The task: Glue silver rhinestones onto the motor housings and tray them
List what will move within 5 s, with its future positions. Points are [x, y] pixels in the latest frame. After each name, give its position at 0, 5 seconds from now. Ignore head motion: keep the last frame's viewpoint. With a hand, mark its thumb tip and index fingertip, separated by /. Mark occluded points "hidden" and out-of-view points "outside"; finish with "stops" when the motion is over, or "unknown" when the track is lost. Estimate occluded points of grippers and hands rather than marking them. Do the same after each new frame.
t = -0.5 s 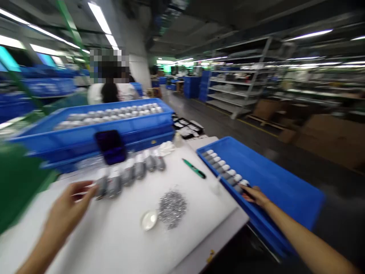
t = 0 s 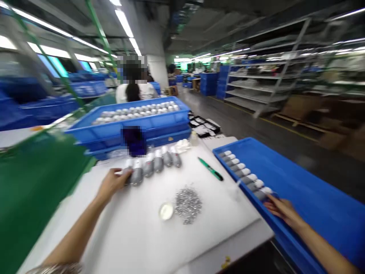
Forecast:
translucent glue bottle with long nozzle: [233, 190] [251, 251]
right hand: [266, 190]/[264, 194] [239, 250]/[237, 242]

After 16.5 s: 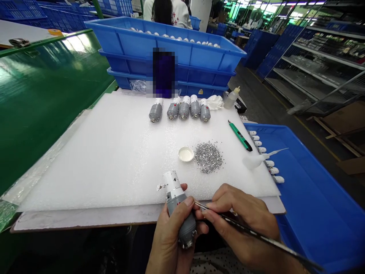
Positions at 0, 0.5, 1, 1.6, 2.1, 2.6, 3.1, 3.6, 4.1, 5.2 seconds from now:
gray and white motor housing: [180, 211] [173, 214] [168, 216] [167, 218] [172, 218] [180, 221] [182, 220] [184, 221] [184, 221] [179, 219]
black tweezers: [251, 233] [232, 174] [210, 155] [209, 155] [213, 159] [242, 205] [245, 218] [241, 217] [238, 215] [236, 220]
left hand: [192, 196]/[182, 185] [179, 200]/[184, 194] [172, 201]/[180, 192] [174, 202]/[181, 200] [171, 202]/[182, 195] [185, 207]/[190, 205] [187, 208]/[185, 205] [199, 212]/[182, 208] [200, 213]/[177, 208] [193, 213]/[171, 210]
right hand: [210, 212]/[211, 220] [202, 172]/[214, 183] [188, 155]/[197, 161] [188, 155]/[196, 162] [190, 154]/[200, 163] [204, 188]/[213, 205] [208, 194]/[217, 214] [207, 196]/[213, 212] [205, 195]/[212, 211] [202, 198]/[208, 213]

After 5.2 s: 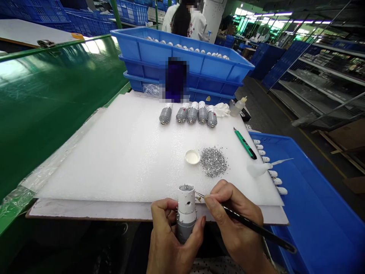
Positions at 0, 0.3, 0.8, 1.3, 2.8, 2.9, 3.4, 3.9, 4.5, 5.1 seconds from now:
gray and white motor housing: [186, 217] [186, 217] [178, 213] [173, 202] [173, 204] stops
black tweezers: [243, 220] [243, 219] [233, 191] [235, 201] [244, 223] [243, 220] [238, 213] [235, 243] [239, 222] [236, 212]
left hand: [199, 212]/[179, 208] [200, 210]/[178, 206] [186, 199]/[188, 201] [194, 193]/[186, 195] [193, 198]/[188, 194] [193, 199]/[189, 196] [194, 199]/[191, 194] [188, 196]/[186, 191] [191, 200]/[189, 194] [186, 195]/[186, 190]
right hand: [210, 198]/[215, 212] [209, 198]/[214, 211] [210, 176]/[214, 182] [210, 184]/[213, 191] [201, 216]/[210, 224] [201, 215]/[210, 223] [202, 210]/[211, 221] [202, 220]/[200, 226] [201, 215]/[207, 222] [203, 209]/[212, 220]

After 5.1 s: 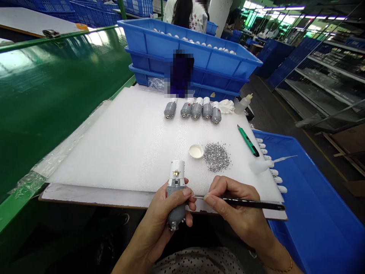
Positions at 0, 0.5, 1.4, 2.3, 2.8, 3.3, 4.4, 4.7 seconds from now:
gray and white motor housing: [177, 195] [176, 197] [174, 198] [170, 205] [177, 201] [184, 202] stops
black tweezers: [238, 202] [238, 211] [243, 182] [212, 148] [248, 186] [243, 195] [241, 197] [248, 194]
left hand: [190, 185]/[189, 181] [190, 187]/[188, 183] [185, 184]/[189, 184] [182, 190]/[184, 189] [182, 190]/[190, 186] [195, 193]/[193, 190] [196, 196]/[192, 196] [192, 194]/[193, 194]
right hand: [207, 197]/[215, 208] [201, 201]/[206, 209] [207, 175]/[217, 185] [198, 150]/[205, 157] [205, 168]/[216, 182] [201, 178]/[209, 192] [201, 179]/[209, 193] [208, 177]/[215, 187]

